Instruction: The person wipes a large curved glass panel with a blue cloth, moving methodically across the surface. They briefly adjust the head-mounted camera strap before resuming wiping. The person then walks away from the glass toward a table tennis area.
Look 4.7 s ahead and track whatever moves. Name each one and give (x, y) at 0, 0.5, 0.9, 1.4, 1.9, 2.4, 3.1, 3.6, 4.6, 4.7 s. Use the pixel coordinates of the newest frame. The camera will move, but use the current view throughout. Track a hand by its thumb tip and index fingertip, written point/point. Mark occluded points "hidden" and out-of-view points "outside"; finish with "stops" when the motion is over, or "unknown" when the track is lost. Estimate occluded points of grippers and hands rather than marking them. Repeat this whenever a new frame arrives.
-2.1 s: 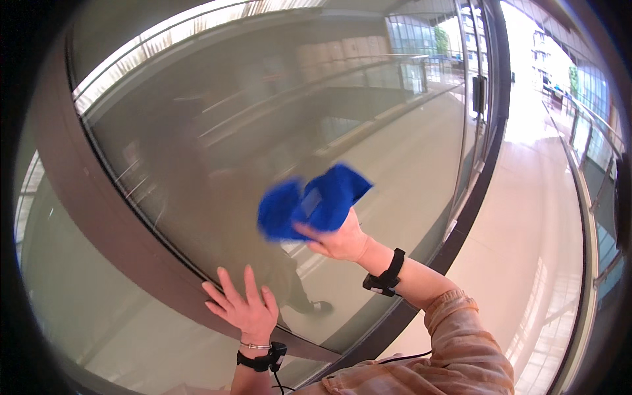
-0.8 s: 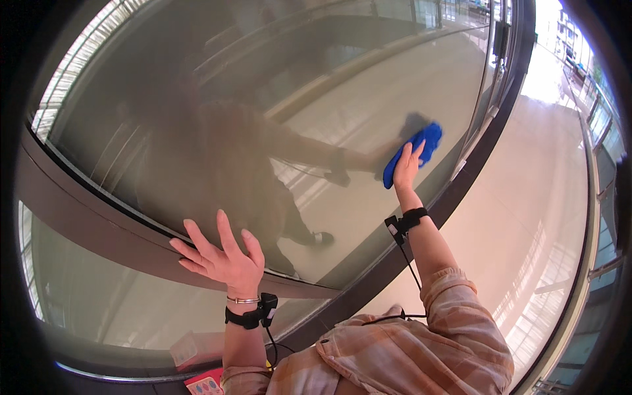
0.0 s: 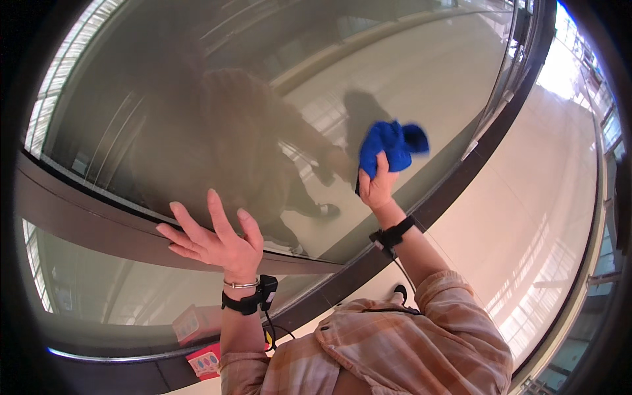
blue cleaning cloth: (389, 147) (368, 162) (360, 237) (317, 262) (300, 268) (328, 246) (405, 170) (444, 114) hidden hidden
right hand: (366, 165)/(379, 146) (339, 191)/(360, 166) (353, 228)/(364, 220) (318, 250)/(319, 252) (300, 268)/(304, 250) (326, 242)/(339, 234) (386, 184)/(398, 167) (427, 112)/(445, 102) unknown

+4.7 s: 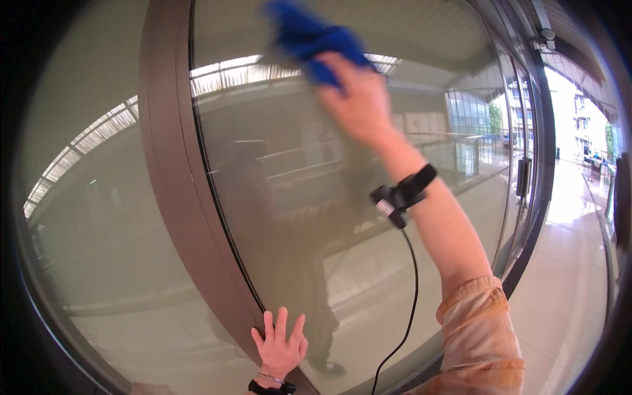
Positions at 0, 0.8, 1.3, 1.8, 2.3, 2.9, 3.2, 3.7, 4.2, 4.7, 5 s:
blue cleaning cloth: (316, 42) (365, 121) (203, 236) (228, 283) (239, 281) (304, 267) (330, 369) (383, 343) (375, 379) outside (389, 375)
left hand: (295, 335)/(299, 316) (300, 333)/(302, 315) (309, 329)/(314, 309) (311, 332)/(311, 312) (291, 371)/(291, 358) (263, 358)/(261, 344) (290, 355)/(296, 342) (327, 353)/(336, 340) (325, 356)/(327, 338) (324, 355)/(322, 340) (327, 350)/(329, 337)
right hand: (333, 90)/(328, 65) (353, 165)/(356, 133) (238, 246)/(207, 242) (278, 299)/(274, 295) (282, 321)/(275, 315) (307, 313)/(297, 296) (340, 374)/(337, 365) (358, 358)/(378, 342) (374, 372)/(381, 366) (328, 394)/(327, 394) (390, 368)/(390, 366)

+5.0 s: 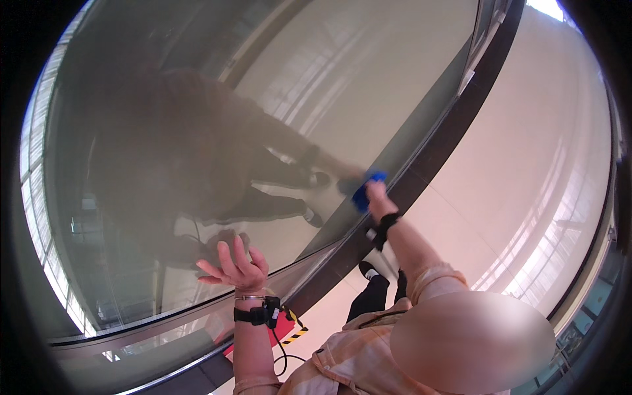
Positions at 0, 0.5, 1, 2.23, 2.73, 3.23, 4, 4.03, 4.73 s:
blue cleaning cloth: (367, 191) (311, 137) outside hidden (242, 175) (217, 332) (77, 265) (67, 229) (141, 10)
left hand: (246, 248)/(233, 237) (250, 244)/(237, 233) (275, 227)/(258, 216) (271, 179)/(234, 169) (257, 221)/(243, 191) (220, 320)/(220, 320) (78, 216)/(79, 241) (78, 167)/(66, 198) outside
right hand: (365, 181)/(363, 178) (332, 169)/(314, 144) (359, 53)/(348, 13) unknown

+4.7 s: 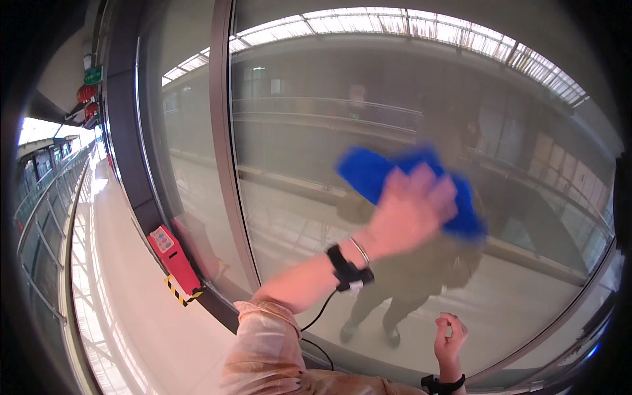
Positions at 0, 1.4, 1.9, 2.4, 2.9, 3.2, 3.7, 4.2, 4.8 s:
blue cleaning cloth: (413, 188) (256, 233) (412, 56) (236, 56) (344, 43) (373, 120) (312, 39) (282, 43) (322, 53)
left hand: (431, 221)/(441, 207) (271, 229)/(260, 223) (448, 97)/(464, 75) (259, 44)/(246, 36) (362, 58)/(364, 37) (397, 154)/(397, 134) (348, 45)/(337, 32) (306, 48)/(294, 30) (337, 70)/(338, 45)
right hand: (443, 321)/(442, 317) (406, 326)/(398, 319) (437, 327)/(433, 325) (449, 336)/(445, 335) (458, 332)/(454, 329) (474, 325)/(480, 313) (452, 322)/(454, 313) (474, 323)/(483, 310) (460, 319)/(464, 308)

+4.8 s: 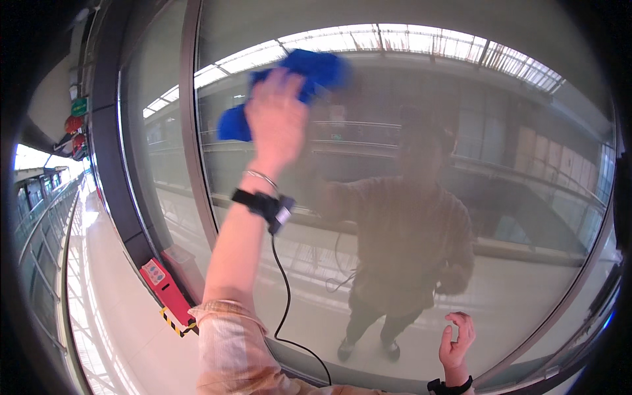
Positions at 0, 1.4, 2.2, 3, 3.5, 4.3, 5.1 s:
blue cleaning cloth: (283, 89) (219, 215) (230, 265) (231, 235) (256, 237) (249, 261) (266, 342)
left hand: (298, 103)/(297, 79) (230, 216)/(217, 211) (245, 264)/(232, 263) (249, 238)/(236, 233) (275, 241)/(258, 230) (261, 266)/(249, 262) (268, 338)/(265, 338)
right hand: (448, 328)/(451, 317) (448, 293)/(462, 276) (451, 291)/(465, 275) (452, 289)/(465, 274) (455, 287)/(466, 274) (458, 289)/(471, 274) (458, 287)/(476, 270)

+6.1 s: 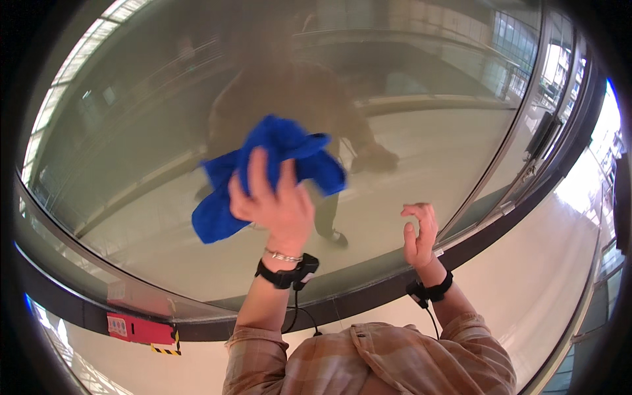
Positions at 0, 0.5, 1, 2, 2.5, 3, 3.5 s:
blue cleaning cloth: (267, 173) (317, 98) (337, 240) (435, 220) (378, 205) (452, 138) (519, 34)
left hand: (296, 183)/(290, 165) (337, 122)/(347, 92) (348, 240)/(357, 224) (433, 230)/(430, 213) (375, 204)/(379, 187) (358, 197)/(360, 183) (354, 194)/(357, 184)
right hand: (407, 220)/(407, 206) (437, 245)/(434, 239) (436, 252)/(431, 250) (425, 240)/(430, 221) (385, 218)/(387, 203) (431, 162)/(444, 148) (497, 48)/(510, 36)

